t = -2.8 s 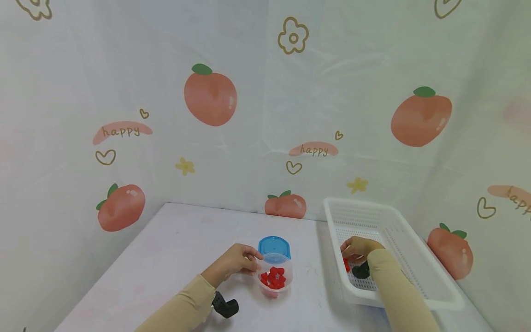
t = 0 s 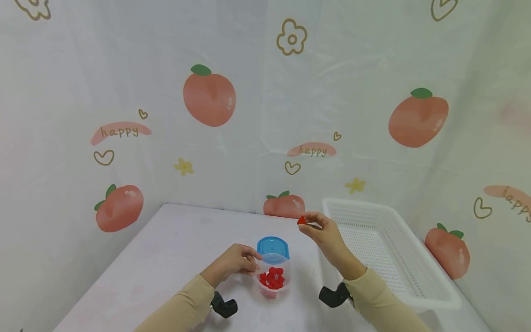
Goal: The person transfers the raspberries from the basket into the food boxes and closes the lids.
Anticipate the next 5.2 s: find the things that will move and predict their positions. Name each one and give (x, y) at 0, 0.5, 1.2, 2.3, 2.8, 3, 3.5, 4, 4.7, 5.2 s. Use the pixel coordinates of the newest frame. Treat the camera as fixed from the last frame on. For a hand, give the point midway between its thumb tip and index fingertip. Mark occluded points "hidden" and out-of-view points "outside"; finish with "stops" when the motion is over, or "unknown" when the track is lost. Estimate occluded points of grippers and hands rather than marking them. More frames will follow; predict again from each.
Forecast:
red raspberry: (301, 221) (288, 247) (282, 266) hidden hidden hidden hidden hidden hidden hidden
right hand: (298, 223) (283, 249) (277, 270) (276, 271) (277, 271) (277, 270) (284, 254) (317, 213) (353, 208) (345, 234)

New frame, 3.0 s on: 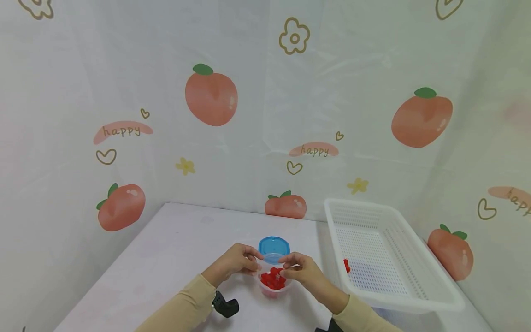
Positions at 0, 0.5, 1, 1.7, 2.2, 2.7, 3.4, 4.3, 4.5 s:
red raspberry: (346, 263) (346, 263) (346, 263) (346, 263) (346, 263) (346, 263) (346, 263) (346, 236) (346, 226)
right hand: (278, 270) (286, 254) (319, 213) (355, 208) (346, 234) (342, 257) (344, 264) (344, 240) (344, 230)

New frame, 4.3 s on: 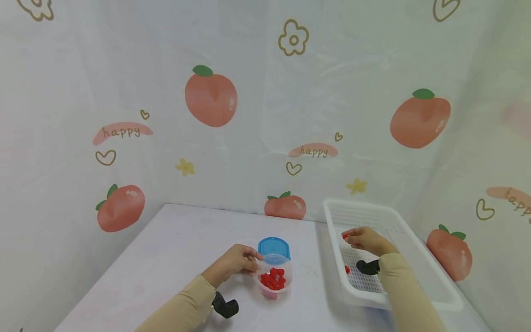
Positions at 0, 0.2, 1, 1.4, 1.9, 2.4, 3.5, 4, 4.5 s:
red raspberry: (345, 236) (346, 227) (337, 208) (319, 219) (296, 244) (287, 264) (284, 272) (281, 272) hidden
right hand: (343, 241) (343, 230) (334, 212) (315, 223) (291, 247) (283, 267) (280, 274) stops

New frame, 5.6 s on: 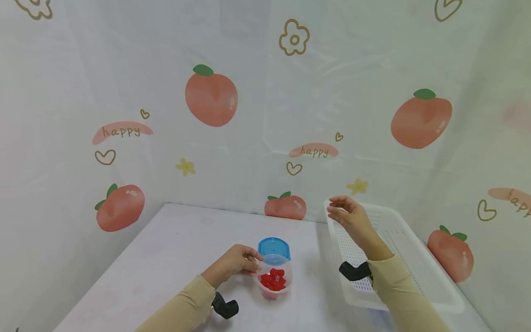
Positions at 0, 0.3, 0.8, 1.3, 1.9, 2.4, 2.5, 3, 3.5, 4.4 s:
red raspberry: (348, 270) (348, 270) (348, 270) (348, 270) (348, 270) (348, 270) (348, 270) (348, 269) (344, 253) (356, 203)
right hand: (328, 207) (342, 203) (350, 219) (342, 244) (344, 266) (347, 274) (347, 274) (347, 275) (343, 261) (352, 206)

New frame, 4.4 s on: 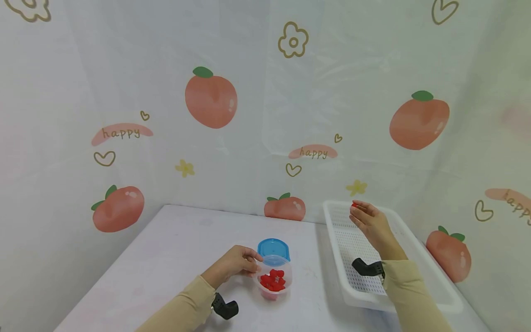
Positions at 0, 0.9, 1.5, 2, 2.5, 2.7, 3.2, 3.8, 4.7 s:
red raspberry: (354, 204) (328, 211) (302, 237) (291, 256) (289, 260) (288, 261) (287, 263) hidden hidden
right hand: (351, 207) (325, 211) (297, 239) (285, 256) (283, 262) (283, 263) (281, 264) (281, 265) (283, 259)

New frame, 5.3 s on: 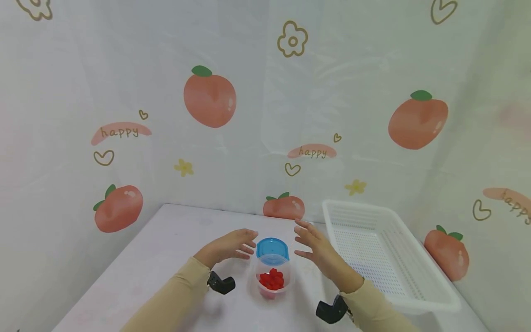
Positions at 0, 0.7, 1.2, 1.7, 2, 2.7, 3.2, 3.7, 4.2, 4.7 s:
round blue plastic lid: (272, 251) (272, 251) (272, 251) (272, 251) (273, 251) (276, 245) (276, 239) (278, 232) (277, 228) (276, 226)
left hand: (254, 237) (255, 223) (256, 236) (257, 237) (256, 238) (260, 236) (259, 233) stops
right hand: (293, 226) (290, 220) (284, 232) (284, 235) (287, 237) (288, 242) (288, 237) (290, 229) (292, 221) (289, 222)

